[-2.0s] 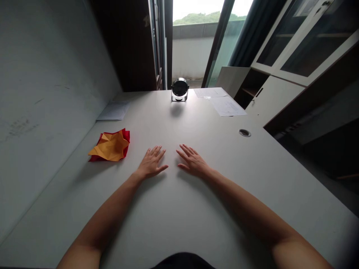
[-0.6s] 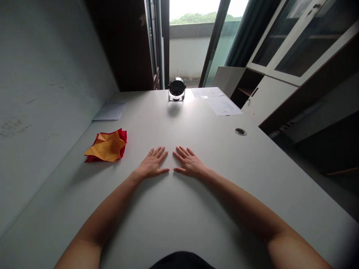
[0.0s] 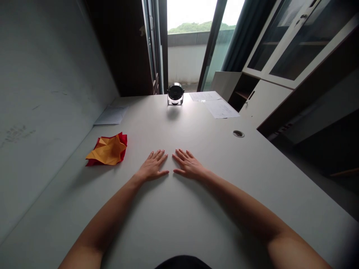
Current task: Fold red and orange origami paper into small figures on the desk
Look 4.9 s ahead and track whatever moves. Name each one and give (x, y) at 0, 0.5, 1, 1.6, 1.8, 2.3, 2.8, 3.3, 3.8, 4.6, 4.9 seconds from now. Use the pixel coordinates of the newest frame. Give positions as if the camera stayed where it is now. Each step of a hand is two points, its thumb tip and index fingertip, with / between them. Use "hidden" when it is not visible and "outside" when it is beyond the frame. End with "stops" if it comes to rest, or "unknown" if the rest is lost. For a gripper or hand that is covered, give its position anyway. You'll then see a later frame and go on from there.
orange origami paper: (108, 151) (108, 151) (108, 151) (108, 151) (108, 151) (105, 148) (125, 137) (171, 151) (171, 152) (171, 156) (171, 158)

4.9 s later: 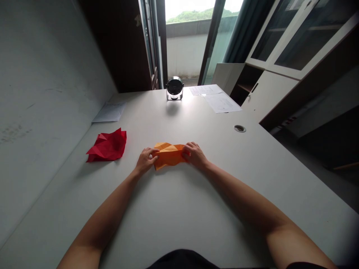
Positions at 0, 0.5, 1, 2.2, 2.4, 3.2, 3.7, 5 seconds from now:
left hand: (157, 156)/(160, 151) (157, 153)/(158, 153) (155, 153)/(156, 149) (163, 160)/(161, 149) (158, 156)/(154, 145) (161, 159)/(164, 146) (165, 163)/(168, 154) (159, 156)/(162, 150)
right hand: (183, 153)/(182, 153) (184, 149)/(185, 148) (186, 150)/(184, 144) (178, 161)/(177, 148) (182, 154)/(179, 148) (183, 153)/(180, 149) (183, 154)/(180, 148) (181, 153)/(177, 145)

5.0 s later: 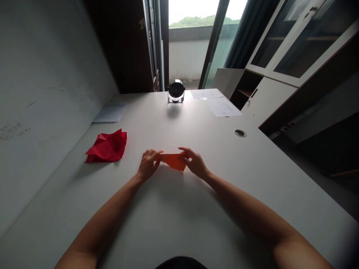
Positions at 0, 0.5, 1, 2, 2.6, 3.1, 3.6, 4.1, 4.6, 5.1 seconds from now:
orange origami paper: (174, 161) (170, 151) (171, 149) (171, 157) (172, 156) (174, 156) (172, 152) stops
left hand: (160, 158)/(163, 152) (160, 151)/(163, 148) (159, 149)/(161, 146) (166, 160)/(169, 157) (168, 164)/(167, 161) (169, 162)/(173, 159) (169, 161)/(172, 155) (168, 161)/(171, 154) (168, 159)/(171, 157) (168, 159)/(171, 157)
right hand: (182, 157)/(179, 148) (182, 160)/(176, 161) (184, 155)/(179, 153) (178, 162)/(176, 163) (181, 157)/(183, 158) (181, 156)/(180, 155) (177, 164)/(172, 161) (182, 158)/(180, 158) (180, 160)/(176, 156) (185, 154)/(185, 153)

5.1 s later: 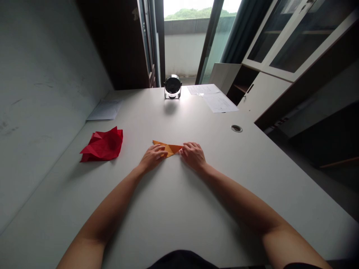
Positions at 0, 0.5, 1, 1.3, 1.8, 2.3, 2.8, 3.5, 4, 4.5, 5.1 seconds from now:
orange origami paper: (169, 149) (170, 152) (167, 150) (166, 149) (169, 153) (175, 158) (176, 154) (177, 160) (174, 158) (170, 158) (174, 158)
left hand: (165, 156)/(168, 154) (166, 159)/(167, 147) (167, 158)/(165, 146) (163, 155)/(167, 153) (163, 154)/(165, 153) (166, 156)/(167, 156) (165, 153)/(166, 153) (169, 155)/(169, 146) (167, 157)/(169, 145) (162, 157)/(168, 149) (168, 163)/(173, 153)
right hand: (182, 150)/(182, 150) (179, 152)/(179, 153) (178, 152)/(178, 154) (178, 154)/(178, 156) (177, 155)/(178, 153) (176, 158)/(175, 157) (179, 155)/(181, 154) (178, 154)/(182, 154) (182, 155)/(181, 153) (177, 158)/(174, 154) (180, 159)/(174, 152)

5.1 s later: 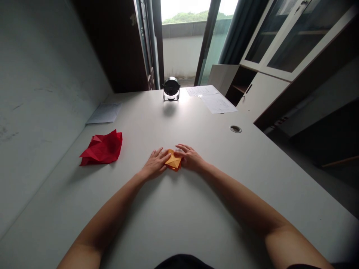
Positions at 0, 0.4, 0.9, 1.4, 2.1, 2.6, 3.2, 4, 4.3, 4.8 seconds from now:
left hand: (167, 165)/(172, 155) (171, 167)/(169, 151) (167, 160)/(170, 154) (169, 166)/(168, 160) (171, 167)/(171, 158) (171, 163)/(171, 153) (167, 160)/(170, 151) (165, 162)/(167, 160) stops

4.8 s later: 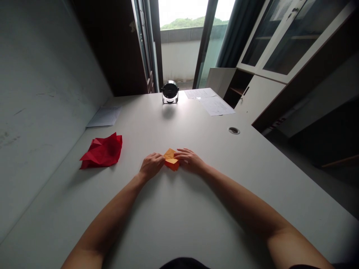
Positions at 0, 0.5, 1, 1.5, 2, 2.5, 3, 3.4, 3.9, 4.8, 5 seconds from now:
orange origami paper: (171, 159) (171, 161) (174, 164) (174, 162) (174, 163) (175, 166) (173, 169) (171, 172) (172, 166) (174, 168) (173, 156)
right hand: (179, 162)/(174, 159) (177, 162)/(175, 161) (177, 157)/(179, 160) (178, 156)/(178, 154) (178, 157)/(179, 156) (178, 158)/(179, 158) (175, 159)/(175, 158) (173, 161)/(173, 159) (176, 158)/(178, 160) (180, 152)/(182, 160) (183, 152)/(177, 154)

